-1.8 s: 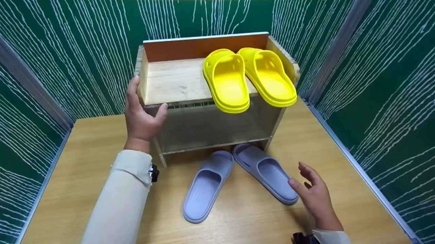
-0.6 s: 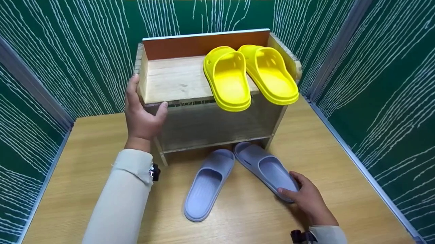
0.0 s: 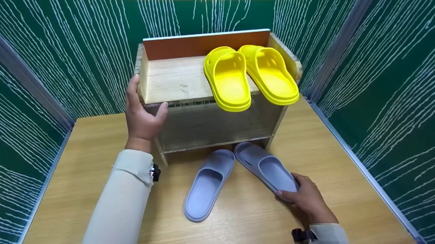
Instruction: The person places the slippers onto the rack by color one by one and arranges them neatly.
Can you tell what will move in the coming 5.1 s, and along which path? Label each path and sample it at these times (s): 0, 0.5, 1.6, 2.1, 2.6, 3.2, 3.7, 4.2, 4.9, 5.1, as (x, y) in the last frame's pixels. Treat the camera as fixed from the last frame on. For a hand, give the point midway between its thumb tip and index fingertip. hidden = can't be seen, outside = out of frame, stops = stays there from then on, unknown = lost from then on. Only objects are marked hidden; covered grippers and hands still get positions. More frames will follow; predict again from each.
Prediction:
grey-lavender slipper: (267, 170) (267, 169) (275, 171) (278, 173) (279, 173) (280, 172) (278, 169) (275, 159) (273, 149) (272, 148)
right hand: (293, 181) (293, 183) (304, 179) (308, 179) (311, 179) (312, 178) (312, 175) (308, 169) (303, 162) (301, 161)

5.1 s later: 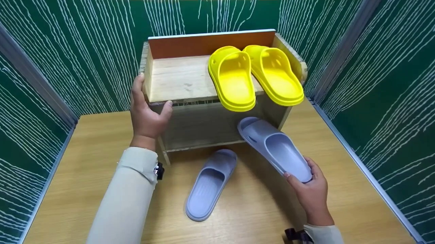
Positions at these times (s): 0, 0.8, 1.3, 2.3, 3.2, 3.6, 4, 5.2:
grey-lavender slipper: (275, 149) (268, 144) (265, 140) (259, 133) (260, 132) (259, 131) (257, 125) (256, 123)
right hand: (304, 163) (291, 159) (285, 155) (278, 147) (281, 153) (280, 154) (278, 148) (290, 141)

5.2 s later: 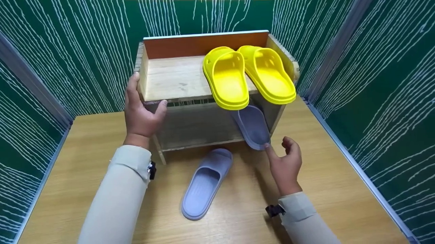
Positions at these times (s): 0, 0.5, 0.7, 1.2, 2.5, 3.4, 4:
left hand: (162, 86) (160, 87) (158, 92) (153, 119) (201, 178) (208, 195) (205, 194)
right hand: (284, 139) (315, 120) (325, 107) (319, 76) (303, 62) stops

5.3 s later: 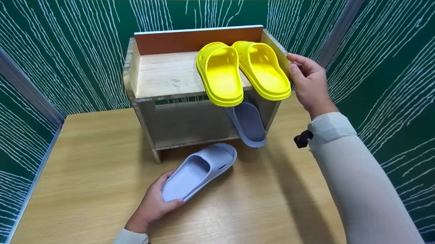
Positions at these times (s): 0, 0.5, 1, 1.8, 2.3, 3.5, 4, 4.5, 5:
grey-lavender slipper: (198, 172) (199, 163) (204, 155) (208, 140) (214, 136) (219, 132) (219, 132) (219, 130) (217, 126)
left hand: (190, 183) (191, 178) (200, 171) (212, 156) (221, 152) (233, 149) (229, 154) (231, 154) (228, 149)

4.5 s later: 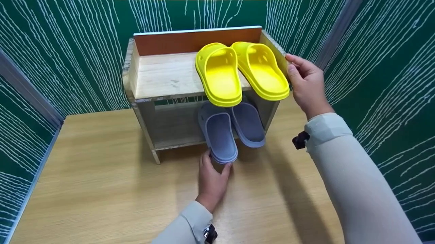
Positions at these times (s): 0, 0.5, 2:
left hand: (230, 155) (227, 150) (227, 145)

